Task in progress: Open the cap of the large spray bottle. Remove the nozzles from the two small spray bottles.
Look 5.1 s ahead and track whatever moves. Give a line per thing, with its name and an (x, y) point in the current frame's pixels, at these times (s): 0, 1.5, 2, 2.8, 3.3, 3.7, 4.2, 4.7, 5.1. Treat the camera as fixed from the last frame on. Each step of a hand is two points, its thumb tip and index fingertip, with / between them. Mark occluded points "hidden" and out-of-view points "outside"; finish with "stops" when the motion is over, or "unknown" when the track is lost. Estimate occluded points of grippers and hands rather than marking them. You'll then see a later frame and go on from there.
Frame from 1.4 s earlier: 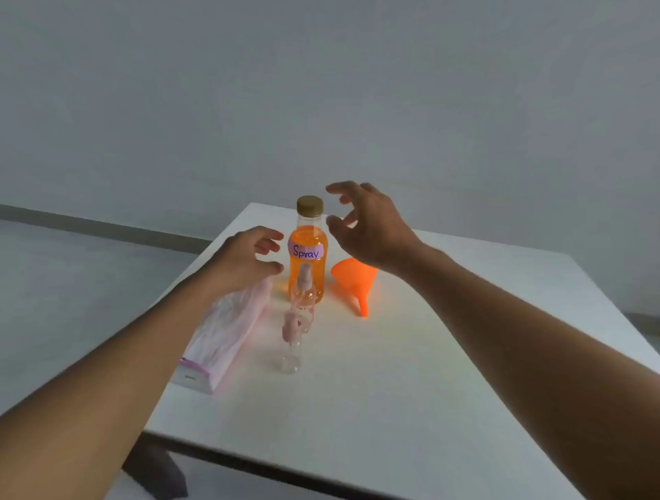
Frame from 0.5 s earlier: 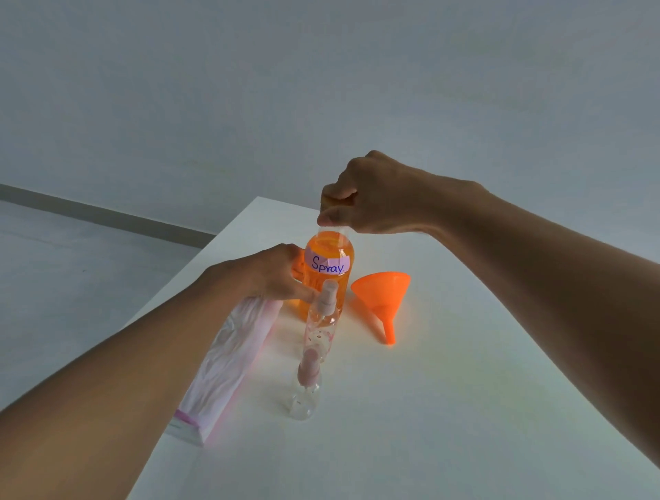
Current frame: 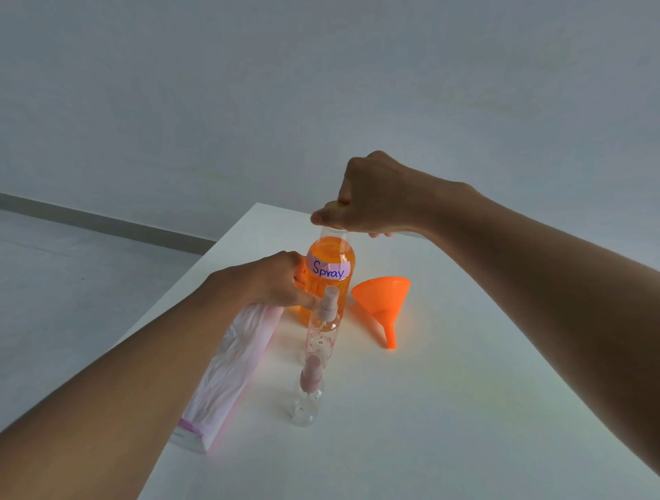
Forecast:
gold bottle cap: (335, 208) (370, 350) stops
small bottle with red flower pattern: (322, 339) (322, 339) (330, 337) (465, 416) (489, 443) (501, 436) (505, 442) (512, 449) (542, 432)
pink spray nozzle with tube: (329, 304) (329, 304) (332, 300) (513, 400) (547, 425) (558, 428) (564, 445) (576, 455) (655, 455)
left hand: (333, 300)/(318, 298) (303, 298)/(306, 277) (341, 345)/(330, 317) (509, 447)/(479, 388) (520, 455)/(506, 440) (533, 455)/(515, 422) (536, 466)/(515, 421) (543, 471)/(518, 425) (577, 457)/(547, 416)
right hand: (311, 215)/(351, 225) (369, 359)/(374, 358) (416, 408)/(408, 377) (537, 460)/(515, 417) (536, 429)/(530, 440) (580, 414)/(544, 412) (571, 422)/(546, 446) (574, 438)/(560, 442) (657, 467)/(636, 438)

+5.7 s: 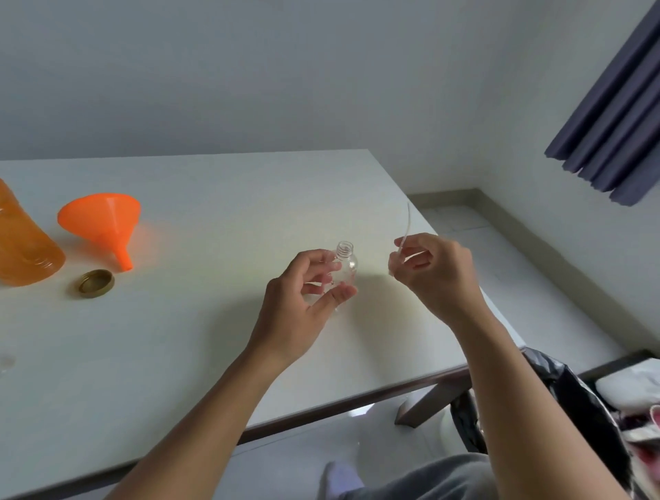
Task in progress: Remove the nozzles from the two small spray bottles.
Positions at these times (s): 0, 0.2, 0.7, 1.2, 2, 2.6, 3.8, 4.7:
small plain clear bottle: (5, 363) (5, 363) (5, 363) (31, 344) (71, 316) (187, 307) (194, 314) (173, 320)
pink spray nozzle with tube: hidden hidden hidden hidden (86, 278) (214, 282) (233, 290) (275, 276)
left hand: (356, 287)/(337, 261) (369, 286)/(346, 255) (359, 315)/(330, 257) outside (94, 319)/(77, 296) (183, 313)/(187, 295) (187, 318)/(205, 295) (161, 314)/(189, 324)
right hand: (396, 256)/(396, 250) (400, 261)/(400, 264) (394, 292)/(421, 261) (220, 342)/(217, 305) (188, 323)/(195, 297) (204, 291)/(206, 289) (230, 306)/(215, 288) (273, 289)/(251, 269)

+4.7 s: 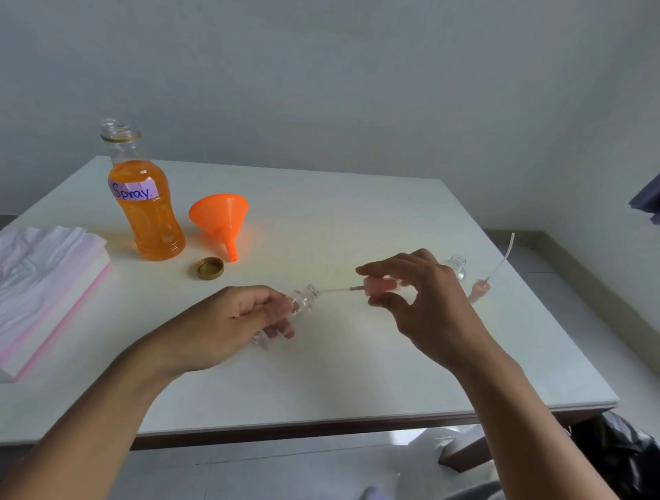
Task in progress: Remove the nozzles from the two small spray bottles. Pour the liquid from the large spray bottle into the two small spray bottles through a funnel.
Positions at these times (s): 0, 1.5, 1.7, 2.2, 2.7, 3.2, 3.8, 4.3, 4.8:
large bottle labeled Spray: (142, 195) (142, 195) (142, 195) (140, 193) (140, 192) (220, 265) (261, 262) (254, 257) (255, 225)
orange funnel: (221, 220) (221, 220) (221, 220) (218, 217) (227, 197) (374, 206) (370, 231) (375, 242) (373, 240)
small plain clear bottle: (289, 309) (353, 304) stops
left hand: (288, 301)/(300, 315) (237, 302)/(235, 273) (142, 258)/(139, 234) (172, 204)/(104, 179) (175, 204)/(134, 187) (248, 290)/(215, 250) (289, 285)/(255, 248) (280, 286)/(247, 241) (273, 267)/(249, 215)
right hand: (373, 297)/(360, 276) (315, 373)/(309, 359) (250, 326)/(246, 304) (181, 208)/(246, 197) (194, 201)/(259, 164) (362, 241)/(397, 174) (361, 268)/(389, 195) (354, 276)/(401, 179) (342, 264)/(391, 199)

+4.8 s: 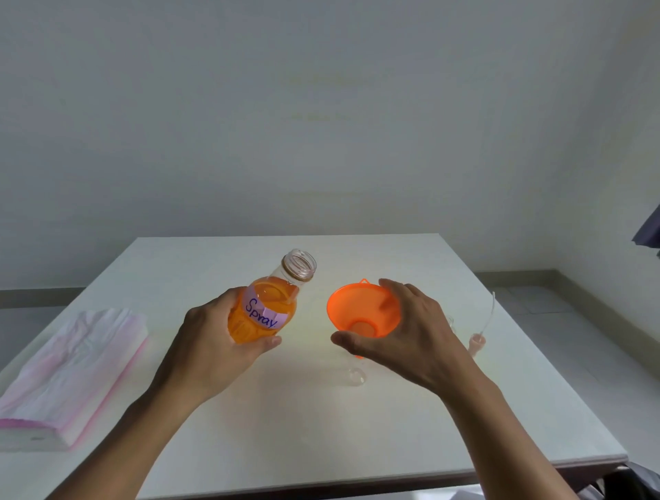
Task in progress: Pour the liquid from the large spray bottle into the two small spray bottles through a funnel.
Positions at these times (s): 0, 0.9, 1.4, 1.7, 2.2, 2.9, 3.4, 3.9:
large bottle labeled Spray: (267, 304) (282, 284) (287, 275) (289, 275) stops
orange funnel: (364, 311) (369, 301) stops
left hand: (282, 340)/(262, 296) (279, 313)/(265, 257) (278, 299)/(275, 248) (278, 300)/(276, 249) (279, 295)/(279, 242) (279, 293)/(280, 238) stops
right hand: (337, 336)/(378, 273) (344, 330)/(386, 261) (345, 332)/(384, 264) (348, 328)/(384, 263) (349, 326)/(384, 264) stops

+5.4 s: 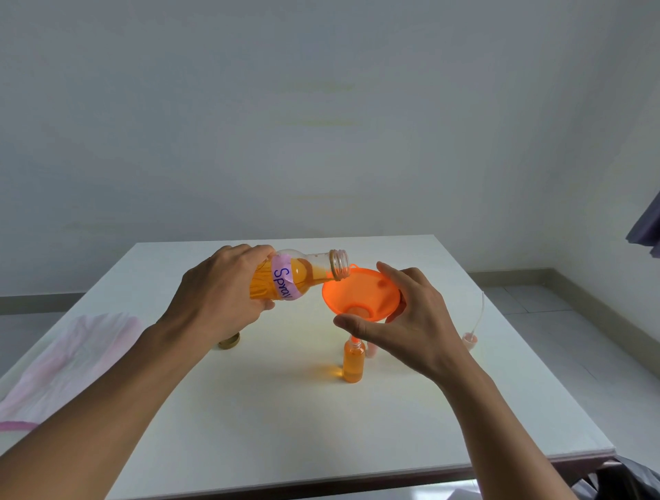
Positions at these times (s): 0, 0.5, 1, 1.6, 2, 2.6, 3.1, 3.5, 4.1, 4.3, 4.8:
large bottle labeled Spray: (286, 275) (283, 275) (285, 271) (335, 264) (358, 264) (373, 260) (376, 261) stops
orange funnel: (362, 296) (361, 296) (364, 294) (470, 265) (466, 278) (448, 291) (453, 287) stops
left hand: (278, 300)/(271, 247) (285, 308)/(270, 257) (287, 304)/(272, 255) (338, 293)/(321, 243) (361, 292)/(343, 240) (360, 281)/(360, 235) (362, 280)/(363, 234) (364, 279)/(366, 234) (360, 278)/(364, 234) stops
right hand: (340, 321)/(378, 259) (342, 319)/(378, 260) (345, 320)/(379, 260) (459, 268)/(495, 237) (449, 287)/(488, 252) (426, 309)/(466, 260) (431, 305)/(470, 257) stops

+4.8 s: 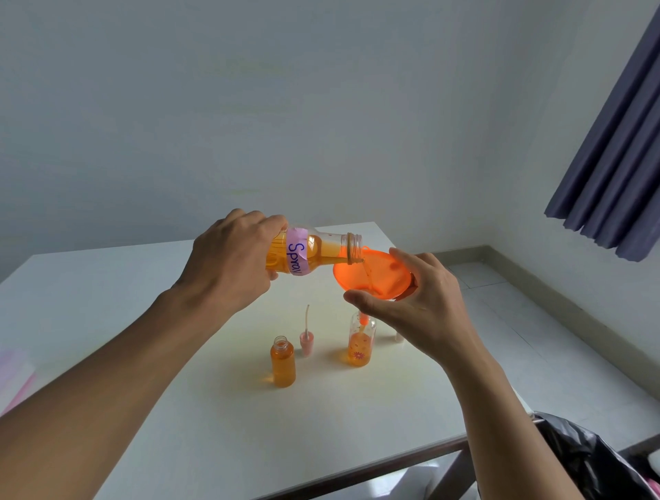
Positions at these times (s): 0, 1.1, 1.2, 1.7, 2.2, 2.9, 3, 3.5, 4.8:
large bottle labeled Spray: (297, 252) (296, 248) (296, 248) (295, 249) (298, 249) (288, 264) (282, 269) (270, 277) (61, 293)
orange funnel: (373, 276) (375, 278) (374, 278) (375, 277) (376, 276) (375, 272) (377, 269) (377, 266) (157, 261)
left hand: (280, 271)/(280, 224) (275, 267)/(278, 220) (275, 267)/(276, 220) (275, 268)/(276, 219) (279, 272)/(278, 224) (287, 296)/(270, 246) (283, 302)/(266, 251) (274, 308)/(253, 258) (94, 301)/(54, 291)
right hand: (349, 297)/(390, 245) (350, 297)/(392, 245) (350, 296)/(392, 246) (351, 296)/(392, 245) (352, 296)/(393, 243) (355, 291)/(393, 241) (357, 287)/(395, 239) (359, 282)/(397, 234) (131, 280)/(179, 222)

